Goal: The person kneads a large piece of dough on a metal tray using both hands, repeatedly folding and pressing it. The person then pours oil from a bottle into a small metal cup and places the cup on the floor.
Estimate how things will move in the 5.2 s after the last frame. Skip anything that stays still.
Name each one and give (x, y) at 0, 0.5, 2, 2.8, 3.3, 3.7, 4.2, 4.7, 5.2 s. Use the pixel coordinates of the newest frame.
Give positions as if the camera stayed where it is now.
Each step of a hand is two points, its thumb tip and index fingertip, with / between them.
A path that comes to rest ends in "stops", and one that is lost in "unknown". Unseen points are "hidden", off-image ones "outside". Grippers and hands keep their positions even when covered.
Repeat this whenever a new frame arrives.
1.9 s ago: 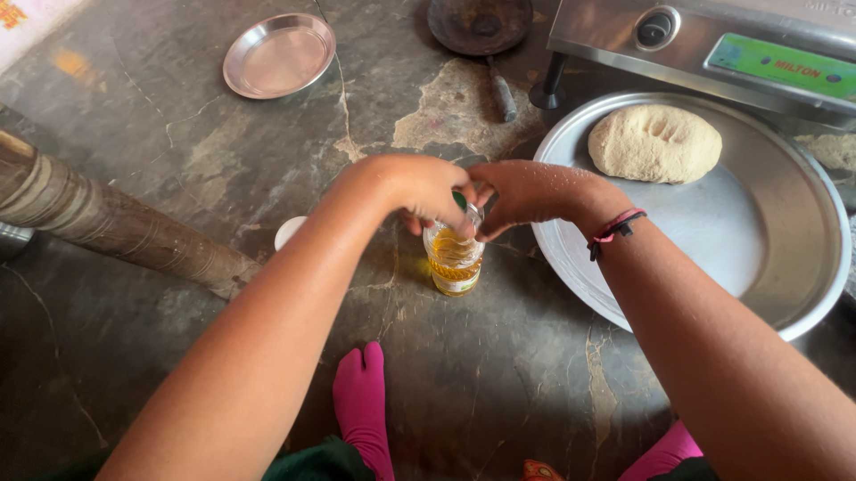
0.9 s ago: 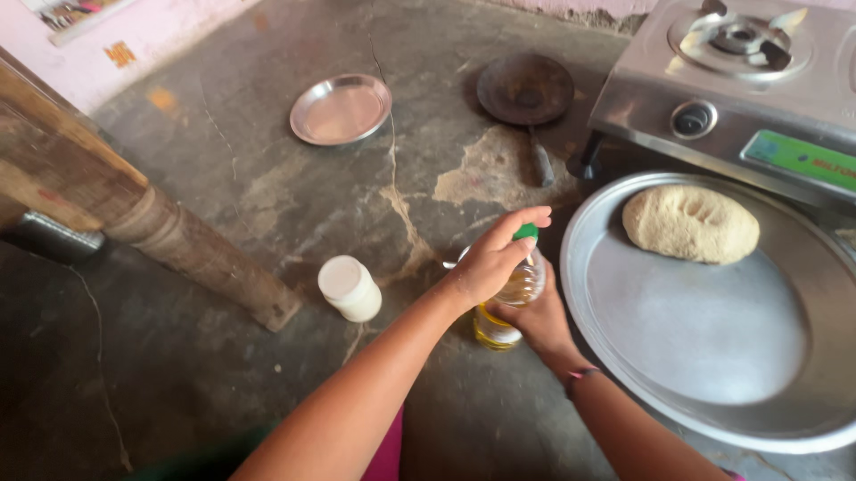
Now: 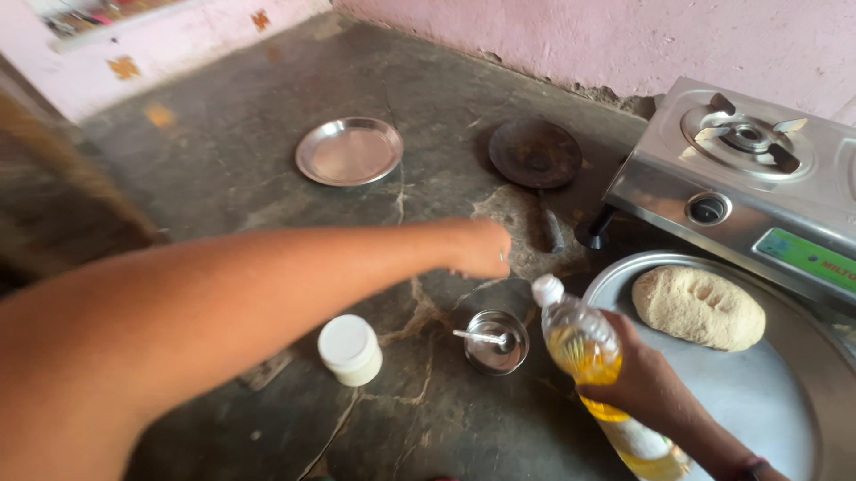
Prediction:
clear plastic oil bottle: (605, 377) (575, 386) (597, 402) stops
left hand: (499, 267)/(475, 275) (471, 293)/(471, 287) (458, 302)/(460, 298) (458, 299)/(461, 296) (458, 300)/(458, 294) (458, 301)/(459, 295) (458, 301)/(458, 294) (460, 298)/(461, 293) (461, 295)/(464, 292)
right hand: (574, 386)/(594, 307) (574, 417)/(583, 346) (580, 419)/(583, 352) stops

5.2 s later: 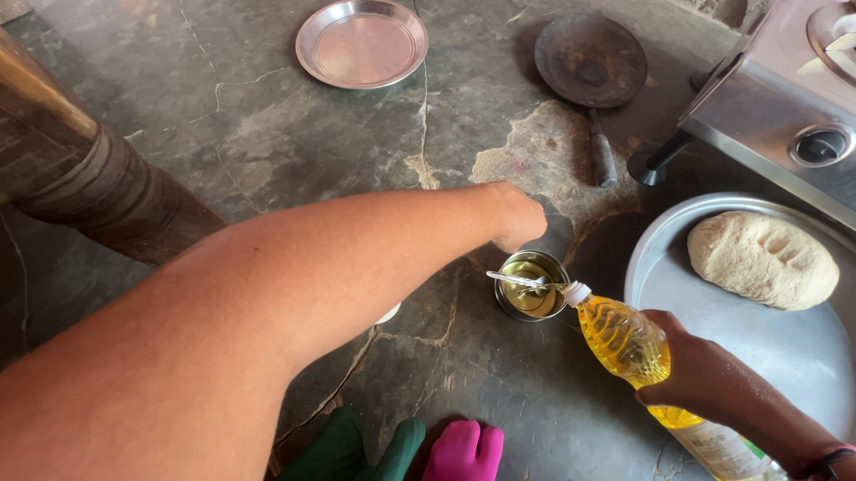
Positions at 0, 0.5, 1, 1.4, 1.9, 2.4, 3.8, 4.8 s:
clear plastic oil bottle: (659, 377) (661, 379) (657, 382) (660, 384) (652, 376) (655, 352) (609, 261) (551, 177)
green bottle cap: hidden hidden hidden hidden hidden (645, 229) hidden (616, 12)
left hand: (507, 242)/(509, 238) (512, 246)/(514, 241) (538, 242)/(533, 235) (538, 241)/(533, 233) (605, 203)/(585, 225) (646, 219)/(642, 230) (710, 83)/(665, 119) (685, 22)/(650, 34)
right hand: (640, 396)/(643, 318) (640, 399)/(645, 317) (637, 401)/(645, 318) (637, 401)/(642, 318) (620, 378)/(649, 299) (619, 357)/(667, 280) (579, 266)/(643, 185) (529, 177)/(601, 96)

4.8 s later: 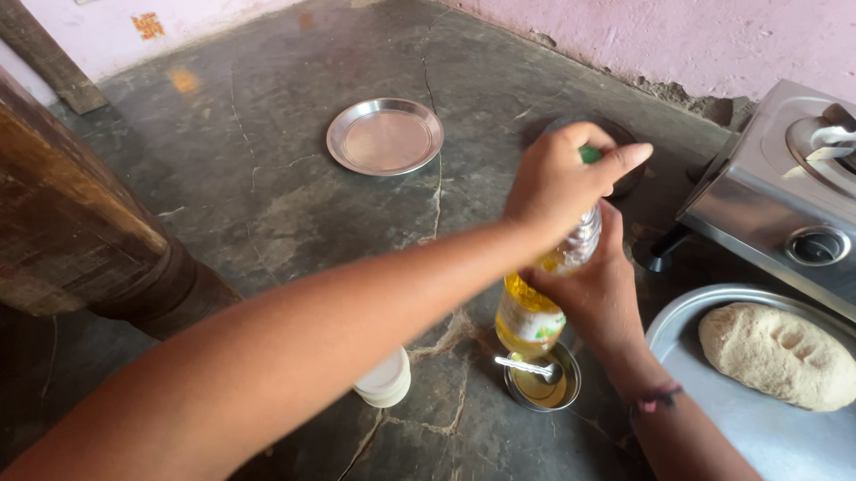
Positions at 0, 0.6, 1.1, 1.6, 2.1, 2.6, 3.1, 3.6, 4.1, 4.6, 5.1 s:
clear plastic oil bottle: (548, 274) (435, 223) (410, 215) (398, 218) stops
green bottle cap: (590, 155) (430, 154) (399, 147) (395, 160) stops
white plastic jar: (384, 378) (384, 378) (384, 378) (394, 369) (318, 398) outside outside outside outside hidden hidden
left hand: (649, 160)/(624, 163) (462, 164)/(452, 167) (431, 171)/(380, 151) (394, 386)/(383, 325) (320, 425)/(304, 355) (153, 459)/(114, 409) (167, 467)/(97, 434) (348, 381)/(356, 378) (542, 319)/(555, 316) (779, 247)/(761, 235) (828, 264)/(799, 260)
right hand: (528, 274)/(589, 206) (409, 232)/(457, 178) (411, 287)/(424, 244) (392, 389)/(387, 337) (354, 394)/(318, 356) (178, 464)/(109, 445) (188, 471)/(142, 460) (409, 349)/(399, 339) (700, 337)/(655, 322) outside outside/(840, 286)

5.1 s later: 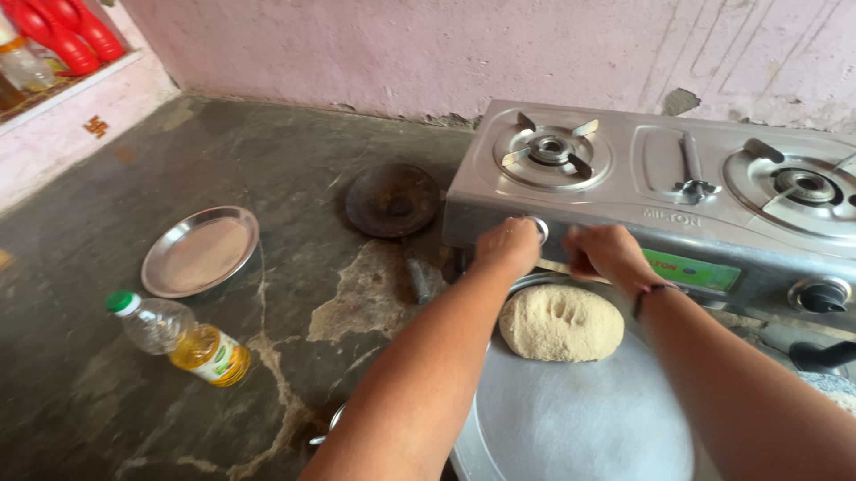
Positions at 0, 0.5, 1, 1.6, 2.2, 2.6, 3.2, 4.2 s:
small steel cup with spoon: (334, 425) (334, 425) (334, 425) (334, 425) (350, 445) (298, 419) hidden (277, 419)
left hand: (541, 237)/(531, 238) (610, 205)/(627, 190) (574, 209)/(580, 225) (401, 347)/(408, 328) outside/(374, 409) (298, 458)/(317, 382) (376, 353)/(387, 336) outside
right hand: (571, 224)/(570, 246) (687, 147)/(626, 130) (579, 178)/(567, 175) (543, 334)/(537, 322) (431, 382)/(423, 370) (426, 382)/(419, 369) (479, 374)/(467, 358) (556, 453)/(541, 434)

